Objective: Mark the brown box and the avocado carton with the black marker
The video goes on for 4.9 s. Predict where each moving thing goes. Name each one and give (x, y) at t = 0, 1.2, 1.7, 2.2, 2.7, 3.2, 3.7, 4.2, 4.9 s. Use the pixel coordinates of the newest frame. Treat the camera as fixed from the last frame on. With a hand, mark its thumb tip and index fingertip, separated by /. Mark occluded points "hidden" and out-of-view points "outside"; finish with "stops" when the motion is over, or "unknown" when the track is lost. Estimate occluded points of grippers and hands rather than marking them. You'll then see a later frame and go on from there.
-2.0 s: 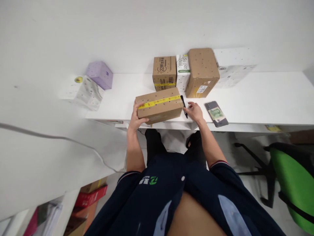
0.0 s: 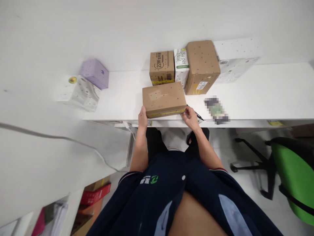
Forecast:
long brown box with yellow tape: (164, 100) (163, 103) (164, 102) (169, 99) (172, 96) (165, 96) (160, 91) stops
black marker: (196, 113) (196, 113) (196, 113) (196, 113) (196, 113) (196, 113) (193, 107) stops
right hand: (182, 113)/(183, 107) (184, 112)/(184, 101) (180, 115)/(182, 106) (182, 113)/(181, 108) (186, 111)/(182, 108) (185, 111)/(183, 107) (193, 109)/(193, 105) (194, 111)/(193, 108) (193, 111)/(194, 108)

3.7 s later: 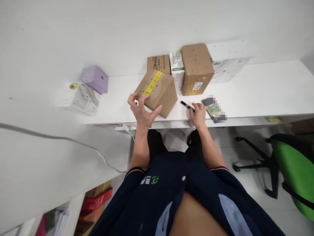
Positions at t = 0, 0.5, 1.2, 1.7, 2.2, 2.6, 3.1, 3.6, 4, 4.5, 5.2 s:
black marker: (188, 107) (188, 106) (188, 106) (190, 104) (209, 97) (213, 80) (179, 70) (174, 69) (178, 69) (181, 91) (183, 103)
left hand: (162, 108)/(148, 96) (167, 108)/(140, 91) (167, 107)/(141, 92) (151, 108)/(132, 90) (165, 99)/(158, 90) (167, 97)/(161, 89) stops
right hand: (191, 109)/(191, 105) (192, 111)/(191, 109) (191, 111)/(192, 109) (195, 109)/(194, 107) (203, 98)/(203, 101) (206, 81)/(194, 83) (168, 78)/(168, 81) (163, 78)/(165, 80) (165, 78)/(167, 80) unknown

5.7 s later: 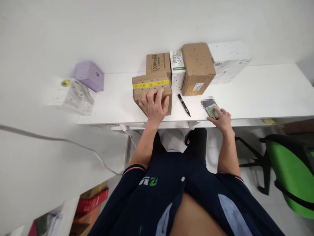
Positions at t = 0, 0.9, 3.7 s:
smartphone with banknote in case: (212, 109) (205, 120) (180, 110)
right hand: (208, 117)/(214, 109) (210, 125)/(202, 119) (189, 102)/(170, 103)

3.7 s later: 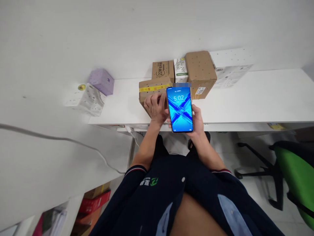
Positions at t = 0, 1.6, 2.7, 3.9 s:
long brown box with yellow tape: (155, 95) (144, 103) (143, 78) (143, 78)
white avocado carton: (87, 98) (87, 98) (87, 98) (126, 108)
smartphone with banknote in case: (180, 109) (219, 114) stops
left hand: (168, 102)/(165, 95) (145, 123)/(127, 105) (131, 82)/(119, 78) (129, 119)/(117, 114)
right hand: (190, 103)/(173, 105) (160, 108)/(158, 105) (171, 115)/(170, 117) (173, 114)/(172, 116)

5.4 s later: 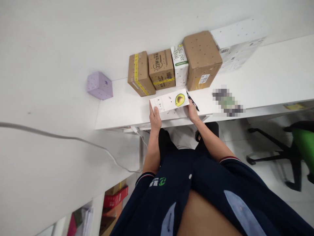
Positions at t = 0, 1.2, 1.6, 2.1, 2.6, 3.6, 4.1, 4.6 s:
left hand: (156, 108)/(152, 99) (163, 124)/(158, 115) (160, 121)/(158, 115) unknown
right hand: (189, 100)/(182, 97) (185, 103)/(183, 101) (184, 103)/(183, 101) (187, 103)/(184, 102) (188, 104)/(184, 102) (184, 108)/(185, 103) (184, 110)/(186, 106) (182, 111)/(188, 107)

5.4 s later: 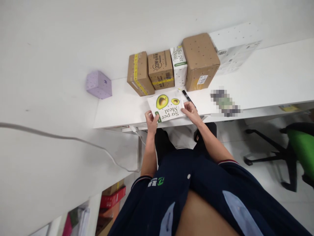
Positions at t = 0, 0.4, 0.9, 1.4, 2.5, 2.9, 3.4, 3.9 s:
black marker: (188, 99) (188, 99) (188, 99) (197, 83) (170, 93) (170, 93) (174, 91) (191, 102)
left hand: (159, 114)/(152, 112) (159, 113)/(155, 112) (163, 114)/(158, 107) (166, 112)/(164, 108) (169, 111)/(168, 108) stops
right hand: (181, 109)/(183, 106) (183, 106)/(181, 107) (191, 104)/(194, 102) (183, 89)/(185, 90) (162, 98)/(163, 100) (162, 97)/(163, 101) (166, 93)/(166, 96) (192, 108)/(195, 110)

